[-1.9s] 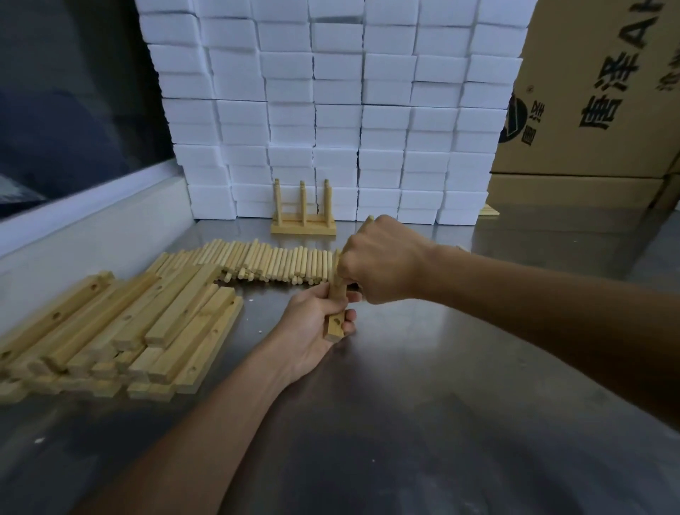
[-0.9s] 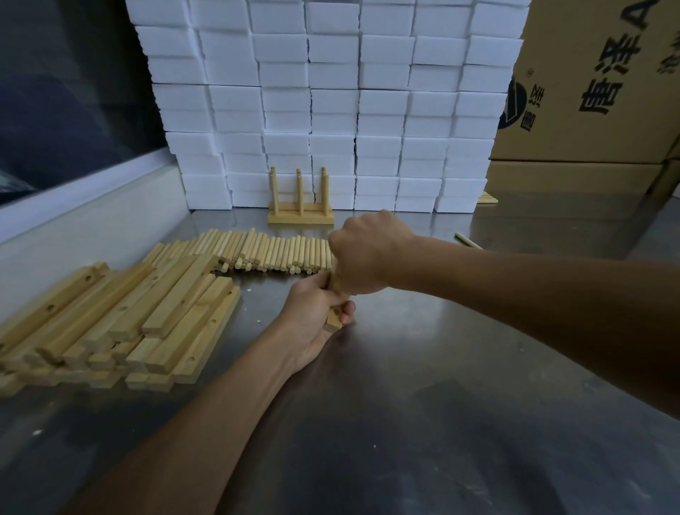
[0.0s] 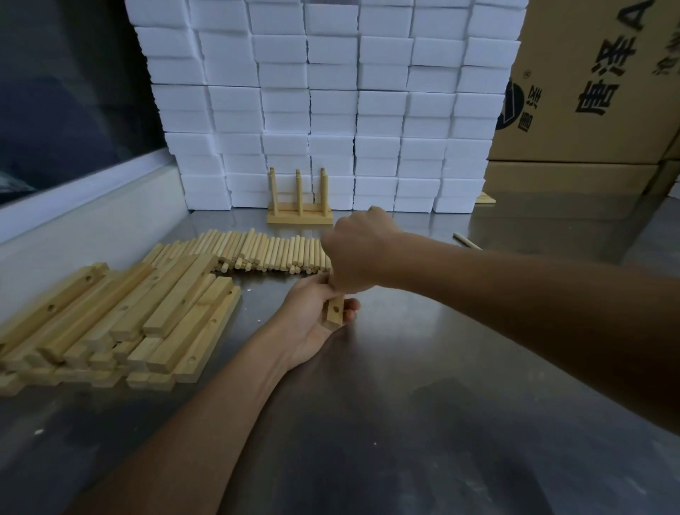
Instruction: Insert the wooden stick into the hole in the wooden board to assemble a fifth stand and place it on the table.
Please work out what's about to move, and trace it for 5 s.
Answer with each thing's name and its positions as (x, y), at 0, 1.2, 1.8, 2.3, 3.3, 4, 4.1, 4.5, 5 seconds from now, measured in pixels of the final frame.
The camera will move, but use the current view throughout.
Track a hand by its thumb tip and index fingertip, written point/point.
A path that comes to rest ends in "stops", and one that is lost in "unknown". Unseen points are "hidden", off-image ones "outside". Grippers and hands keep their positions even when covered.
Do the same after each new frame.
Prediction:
wooden board with three holes: (336, 297) (321, 290) (321, 288) (312, 286) (299, 285) (299, 285) (302, 287) (298, 287) (294, 281)
round wooden stick: hidden (341, 252) (343, 251) (330, 249) (327, 253) (336, 248) (341, 249) (328, 246) (330, 248)
round wooden stick: hidden (388, 263) (389, 260) (426, 253) (469, 248) stops
round wooden stick: hidden hidden hidden (384, 259) (328, 301) hidden hidden hidden hidden
left hand: (349, 290)/(358, 280) (319, 266)/(341, 272) (320, 266)/(343, 271) (308, 258)/(328, 269) (300, 252)/(321, 266) (304, 262)/(331, 273) (302, 262)/(333, 270) (299, 260)/(328, 269) (297, 269)/(336, 266)
right hand: (334, 263)/(343, 255) (384, 256)/(399, 248) (400, 255)/(400, 270) (386, 245)/(384, 269) (314, 300)/(308, 297) (305, 308)/(326, 303) (304, 309)/(325, 304) (301, 302)/(319, 299) (299, 302)/(314, 294)

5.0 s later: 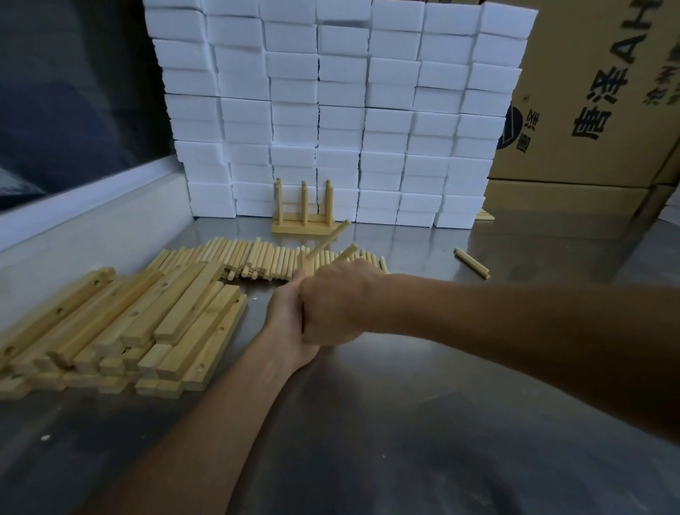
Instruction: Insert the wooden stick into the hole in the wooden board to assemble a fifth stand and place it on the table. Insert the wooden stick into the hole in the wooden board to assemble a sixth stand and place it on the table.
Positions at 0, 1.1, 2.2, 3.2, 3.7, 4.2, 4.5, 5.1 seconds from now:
wooden board with three holes: (303, 292) (310, 294) (308, 236) (315, 234) stops
wooden board with three holes: (200, 331) (200, 331) (200, 331) (200, 331) (205, 328) (220, 328) (274, 281) (305, 279)
round wooden stick: (339, 260) (325, 256) (313, 213) stops
round wooden stick: hidden (347, 282) (338, 215) stops
round wooden stick: hidden (387, 273) (387, 273) (387, 273) (387, 273) (387, 273) (387, 272) (403, 288)
left hand: (304, 280)/(344, 278) (297, 264)/(324, 285) (272, 262)/(316, 270) (325, 272)/(329, 282) (277, 303)/(280, 284) (267, 293)/(267, 265) (278, 257)/(284, 225) (316, 251)/(307, 226)
right hand: (308, 312)/(324, 305) (314, 321)/(331, 321) (338, 238)/(343, 239) (375, 252)/(370, 254) (398, 275)/(391, 276) (403, 278)/(395, 277) (371, 285)/(381, 265) (407, 290)/(411, 293)

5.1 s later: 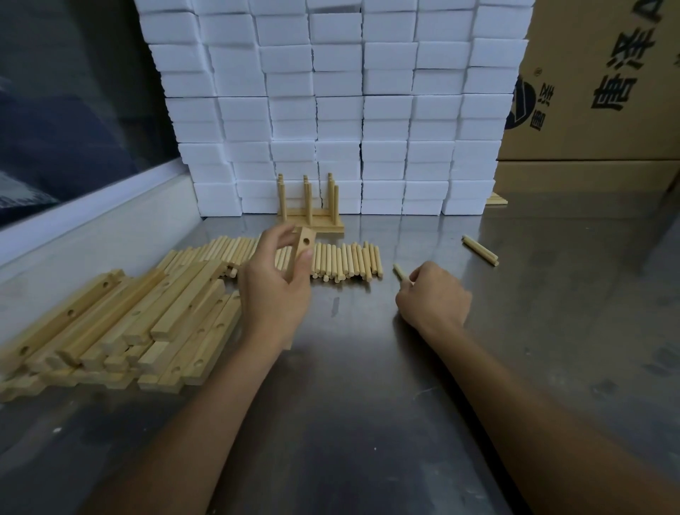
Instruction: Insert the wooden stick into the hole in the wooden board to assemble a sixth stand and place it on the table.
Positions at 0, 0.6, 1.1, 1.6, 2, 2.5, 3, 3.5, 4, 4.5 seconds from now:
wooden board with three holes: (294, 274) (301, 288) (313, 281) (312, 283) (317, 283) (328, 283) (328, 282) (328, 281) (333, 288) (336, 288)
round wooden stick: (404, 279) (394, 254) (396, 256) (398, 258) (392, 269) (383, 258) (370, 263) stops
left hand: (308, 245)/(298, 220) (293, 255)/(311, 252) (315, 258)/(330, 265) (314, 260)/(330, 261) (323, 260)/(338, 267) (337, 265)/(348, 253) (344, 269)/(360, 254) (347, 273)/(353, 250) (349, 279)/(350, 276) (353, 280)/(351, 285)
right hand: (409, 281)/(413, 283) (391, 256)/(393, 259) (393, 241)/(402, 283) (384, 257)/(381, 262) (374, 259)/(381, 270) (379, 257)/(377, 253) (371, 263)/(367, 254) (373, 259)/(376, 261) (375, 269)/(383, 283) (384, 276)/(378, 278)

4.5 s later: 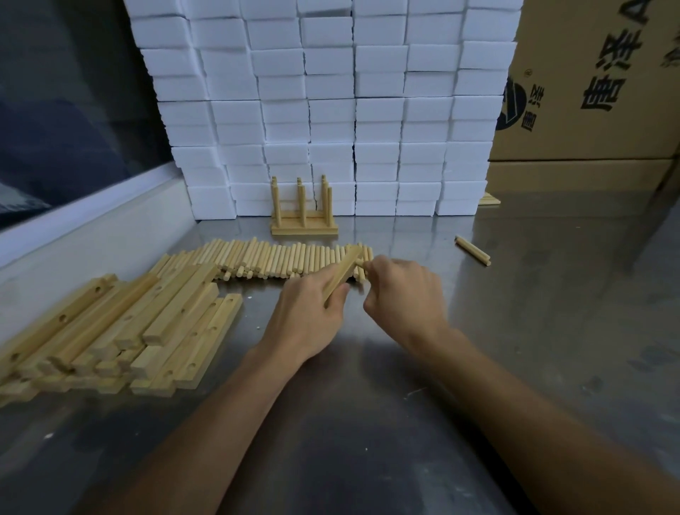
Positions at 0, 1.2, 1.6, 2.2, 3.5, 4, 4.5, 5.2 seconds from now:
wooden board with three holes: (327, 290) (288, 284) (287, 282) (287, 284) (296, 282) (300, 278) (308, 268) (314, 269)
round wooden stick: (365, 265) (303, 224) (291, 222) (274, 222) (299, 222) (309, 215) (344, 225) (369, 246)
round wooden stick: hidden (371, 262) (370, 259) (379, 242) (448, 256) stops
round wooden stick: hidden hidden hidden hidden (377, 252) (378, 264) (331, 275) (338, 279)
left hand: (346, 282)/(344, 286) (286, 265)/(302, 274) (283, 263)/(300, 265) (275, 261)/(296, 266) (300, 273)/(309, 261) (303, 265)/(316, 268) (315, 279)/(326, 269) (319, 275)/(327, 265)
right hand: (376, 278)/(370, 279) (380, 263)/(377, 264) (378, 266)/(380, 263) (381, 249)/(379, 262) (386, 255)/(375, 258) (366, 252)/(382, 285) (334, 278)/(327, 276) (342, 272)/(338, 297)

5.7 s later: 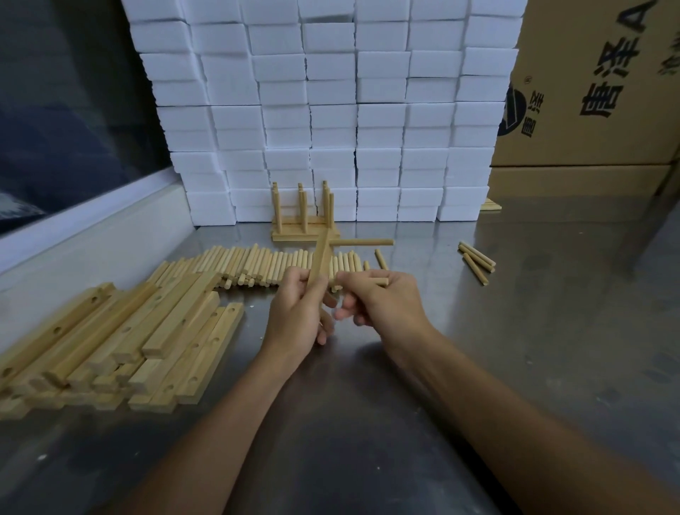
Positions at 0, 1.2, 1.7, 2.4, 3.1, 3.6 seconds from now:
wooden board with three holes: (319, 278) (300, 292) stops
round wooden stick: (362, 242) (304, 230) (311, 231) (314, 231) (303, 230) (305, 231)
round wooden stick: (362, 281) (311, 256) (315, 258) (316, 258) (308, 258) (307, 259)
round wooden stick: (381, 260) (382, 260) (403, 256) (397, 259) (332, 291) (314, 299)
left hand: (319, 273)/(321, 282) (291, 274)/(319, 283) stops
right hand: (340, 275)/(340, 291) (390, 264)/(401, 270) (419, 254)/(421, 257) (393, 242)/(407, 278) (318, 290)/(346, 296) (309, 296)/(309, 295)

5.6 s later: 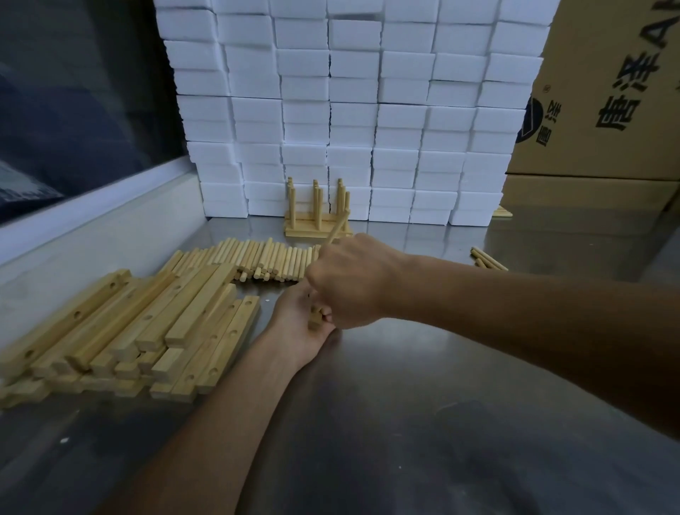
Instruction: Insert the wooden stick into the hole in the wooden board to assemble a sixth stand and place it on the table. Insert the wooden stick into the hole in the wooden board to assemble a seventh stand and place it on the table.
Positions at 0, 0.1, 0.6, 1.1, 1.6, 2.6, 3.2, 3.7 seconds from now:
wooden board with three holes: (317, 298) (317, 301) (316, 291) (312, 283) (318, 284) (322, 238) stops
round wooden stick: (337, 228) (341, 231) (324, 230) (310, 230) (306, 228) (298, 212) (286, 212) (292, 212)
round wooden stick: hidden hidden (329, 255) (325, 253) (336, 251) (326, 214) (314, 213) (320, 214)
round wooden stick: hidden hidden (330, 293) (344, 275) (370, 269) (352, 213) (341, 214) (347, 214)
left hand: (323, 293)/(329, 286) (320, 291)/(327, 285) (313, 275)/(335, 279) (312, 268)/(337, 279) (317, 266)/(335, 275) (294, 259)/(325, 272) (298, 257)/(328, 270) (336, 274)/(339, 286)
right hand: (320, 295)/(334, 283) (316, 298)/(331, 286) (315, 249)/(351, 246) (319, 307)/(335, 320) (352, 301)/(351, 303) (359, 235)/(359, 237) (349, 224)/(354, 218) (394, 264)/(387, 267)

